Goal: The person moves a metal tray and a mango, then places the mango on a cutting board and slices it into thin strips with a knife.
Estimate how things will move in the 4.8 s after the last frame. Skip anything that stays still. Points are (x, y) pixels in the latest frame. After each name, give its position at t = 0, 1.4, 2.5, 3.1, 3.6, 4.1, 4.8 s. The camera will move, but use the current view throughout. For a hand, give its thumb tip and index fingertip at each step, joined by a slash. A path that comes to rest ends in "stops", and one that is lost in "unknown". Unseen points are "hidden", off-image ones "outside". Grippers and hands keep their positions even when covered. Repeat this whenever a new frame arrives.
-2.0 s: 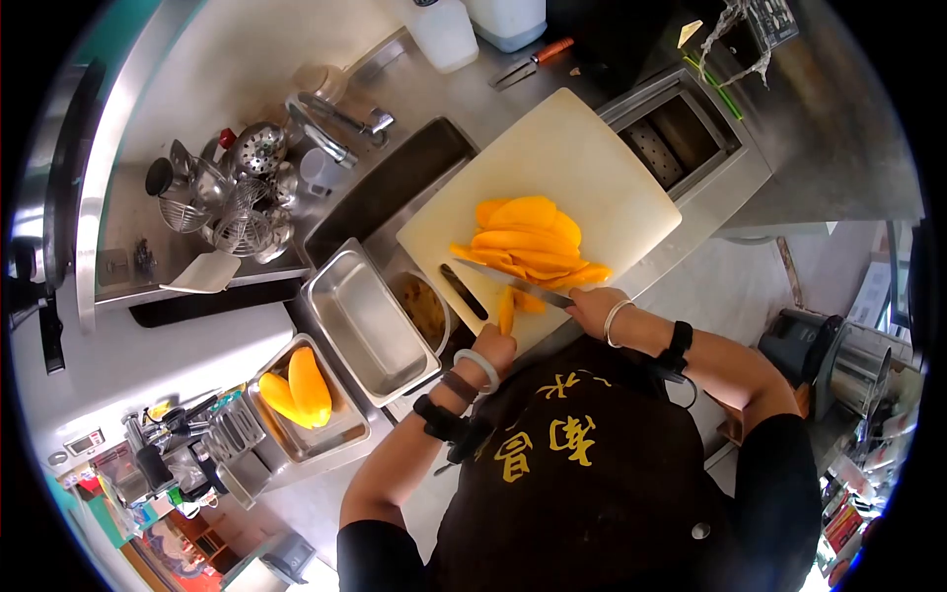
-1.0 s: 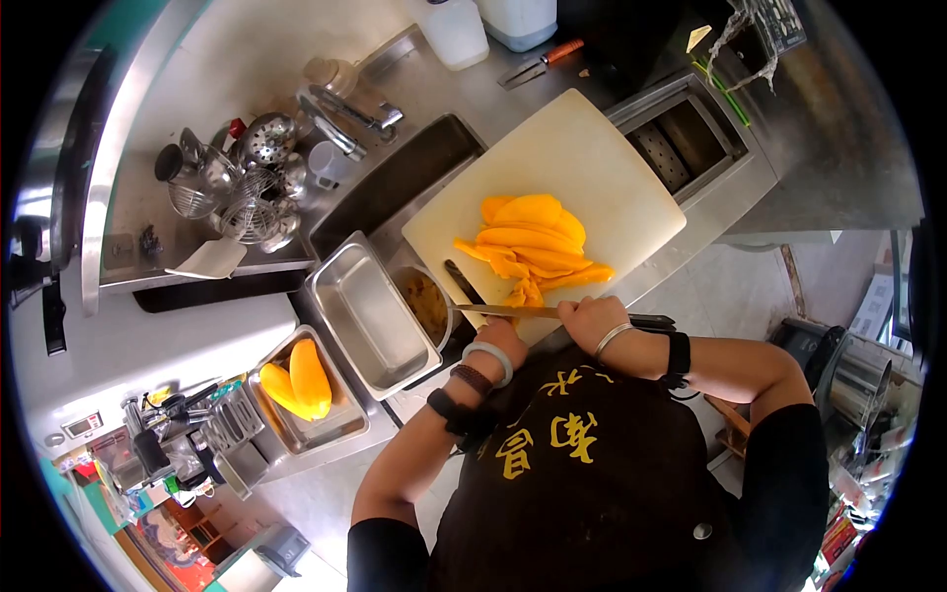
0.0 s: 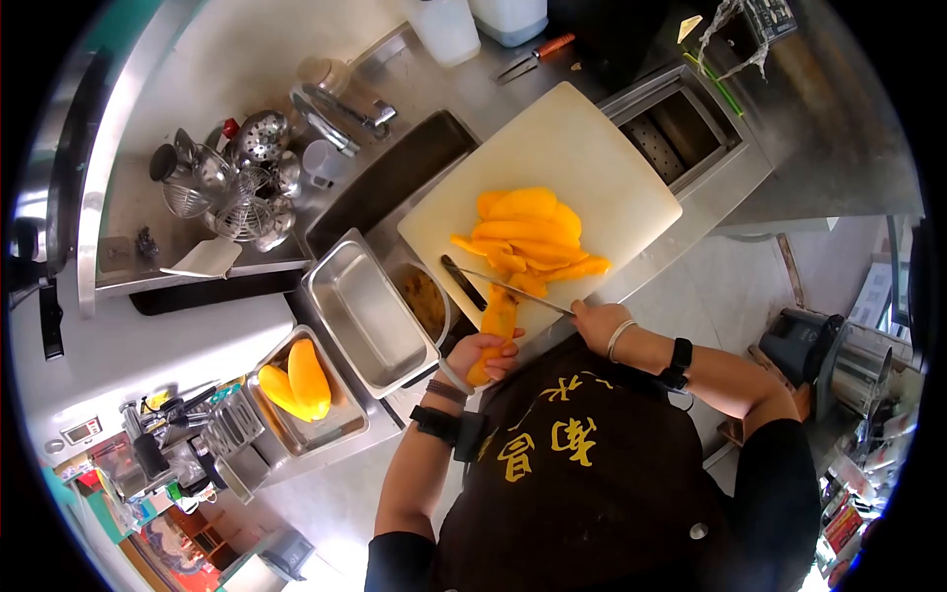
kitchen knife: (530, 296) (534, 298) (545, 299) (548, 288) (571, 288) (572, 290) (583, 291)
mango core with flesh: (494, 329) (491, 329) (462, 336) (427, 301) hidden hidden hidden
left hand: (499, 336)/(519, 328) (497, 337)/(514, 337) (476, 346)/(486, 342) (449, 307)/(445, 305) (525, 300)/(519, 284) (526, 296)/(523, 285) (517, 296)/(512, 288)
right hand: (574, 318)/(582, 312) (584, 307)/(583, 299) (596, 309)/(599, 301) (593, 308)/(604, 298) (618, 306)/(628, 298) (619, 306)/(631, 300) (628, 304)/(642, 297)

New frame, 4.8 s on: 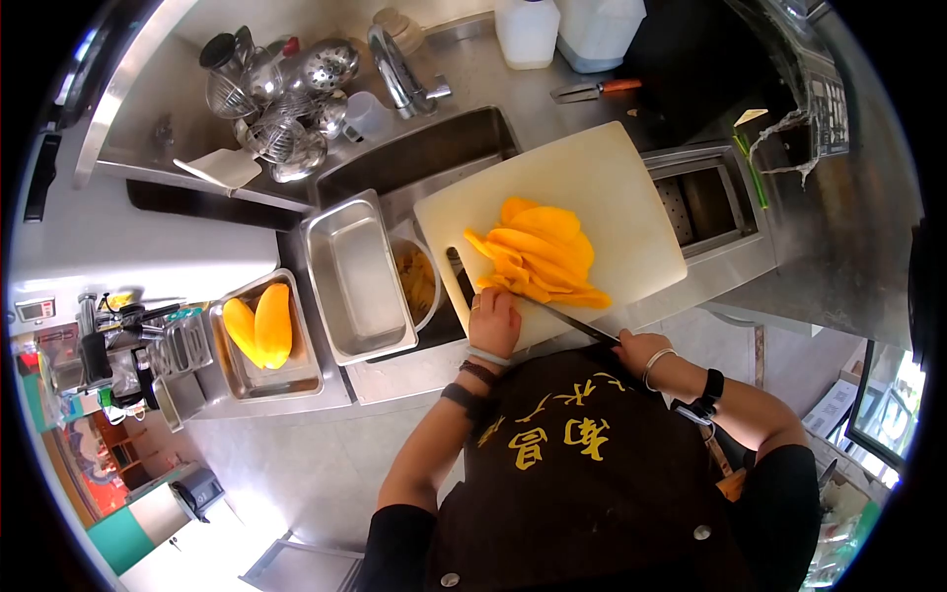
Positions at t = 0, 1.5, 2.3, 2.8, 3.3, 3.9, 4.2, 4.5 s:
kitchen knife: (574, 321) (628, 237) (624, 252) (628, 242) (620, 233) (594, 278) (610, 258) (652, 259)
pile of mango slices: (537, 252) (538, 255) (532, 252) (533, 251) (532, 249) (533, 247) (542, 229) (542, 232)
left hand: (511, 306)/(509, 297) (567, 285)/(569, 215) (596, 301)/(598, 286) (565, 289)/(555, 283) (566, 278)/(522, 247) (579, 254)/(549, 212) (592, 233)/(569, 196) (582, 182)/(563, 157)
right hand: (613, 345)/(627, 343) (655, 285)/(663, 285) (650, 283)/(657, 281) (658, 285)/(665, 283) (652, 276)/(659, 276) (607, 283)/(607, 293) (623, 266)/(627, 278) (690, 279)/(700, 291)

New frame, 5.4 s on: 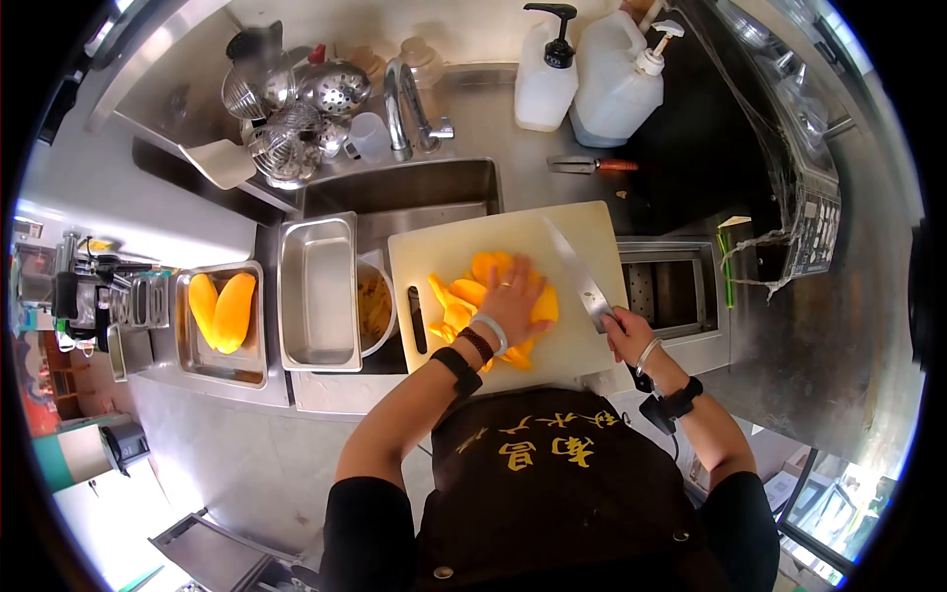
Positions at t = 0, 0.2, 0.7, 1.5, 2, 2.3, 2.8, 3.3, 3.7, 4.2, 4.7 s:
kitchen knife: (583, 284) (567, 273) (551, 282) (545, 284) (541, 272) (539, 281) (543, 283) (533, 275) (541, 286) (535, 278) (528, 281)
left hand: (544, 318)/(539, 270) (526, 292)/(501, 251) (536, 312)/(537, 282) (537, 309)/(533, 277) (532, 310)/(529, 279) (533, 309)/(529, 279) (532, 308)/(528, 278) (532, 307)/(527, 277) (529, 306)/(524, 277) stops
right hand: (604, 316)/(610, 328) (594, 312)/(602, 315) (591, 321)/(594, 314) (591, 324)/(593, 315) (579, 314)/(584, 307) (578, 324)/(582, 315) (584, 320)/(589, 311) (576, 312)/(579, 305) (579, 323)/(587, 317) (578, 317)/(583, 309) (565, 317)/(573, 311)

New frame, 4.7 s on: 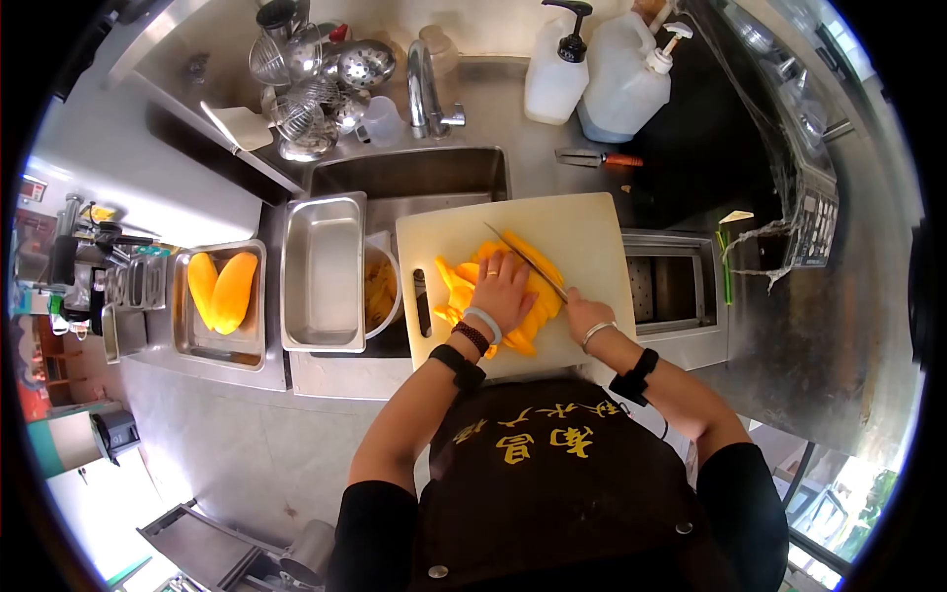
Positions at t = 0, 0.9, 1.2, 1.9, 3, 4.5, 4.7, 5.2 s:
kitchen knife: (534, 268) (532, 270) (540, 272) (538, 273) (534, 285) (526, 281) (535, 284) (529, 292)
left hand: (532, 291)/(526, 260) (530, 294)/(524, 266) (528, 297)/(521, 269) (526, 298)/(520, 271) (519, 299)/(510, 269) (531, 320)/(525, 287) stops
right hand: (570, 304)/(578, 298) (566, 310)/(574, 301) (574, 309)/(582, 302) (575, 312)/(581, 307) (574, 326)/(580, 320) (561, 317)/(565, 309) (562, 315)/(571, 309) (564, 328)/(570, 323)

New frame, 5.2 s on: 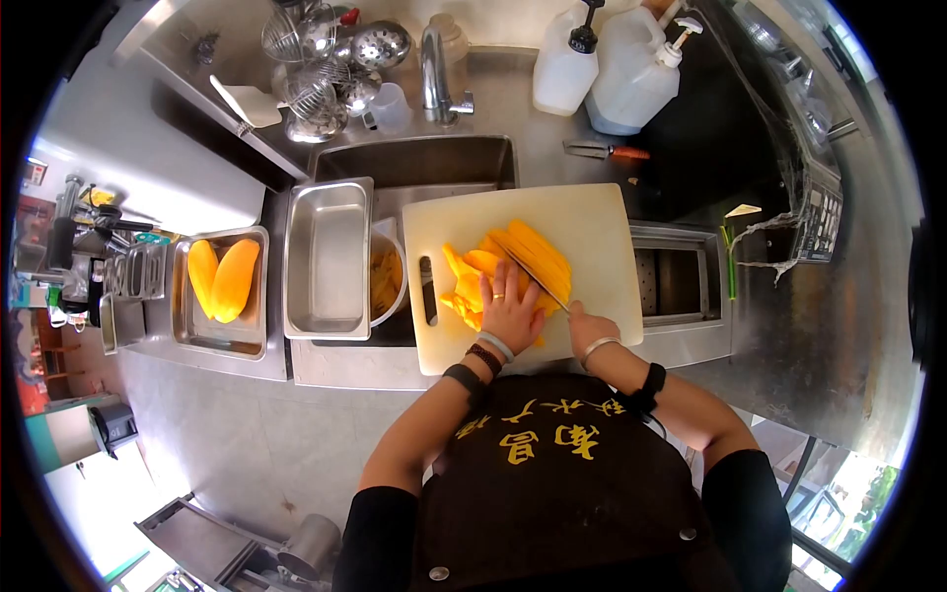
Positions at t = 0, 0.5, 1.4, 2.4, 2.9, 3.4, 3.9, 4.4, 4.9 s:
left hand: (542, 309)/(534, 279) (538, 311)/(525, 273) (535, 312)/(519, 277) (532, 312)/(519, 279) (530, 312)/(507, 273) stops

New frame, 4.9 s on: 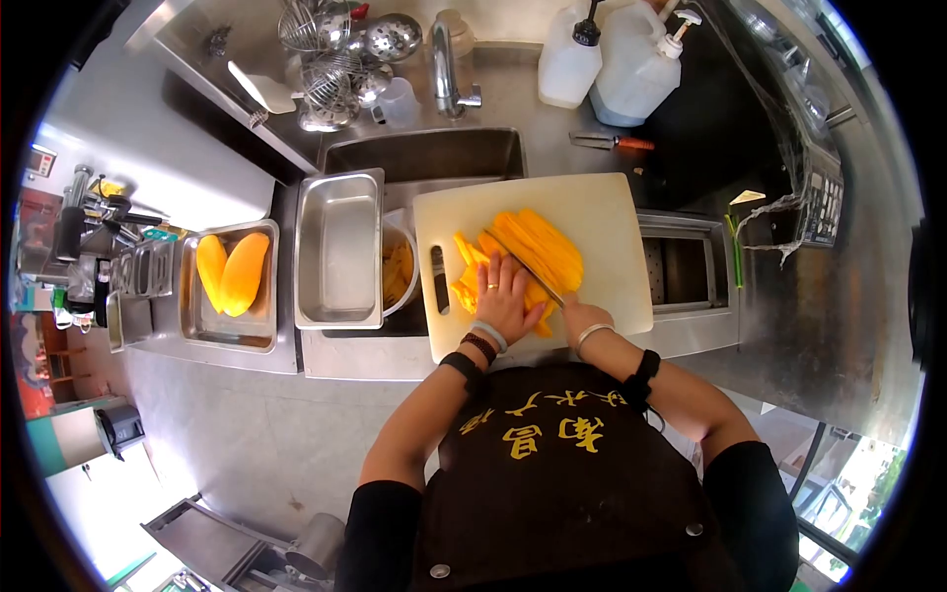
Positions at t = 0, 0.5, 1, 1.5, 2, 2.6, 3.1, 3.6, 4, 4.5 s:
left hand: (542, 299)/(520, 267) (537, 304)/(517, 269) (539, 303)/(520, 270) (534, 305)/(516, 272) (534, 305)/(515, 273) (534, 307)/(515, 275) (527, 314)/(518, 285) stops

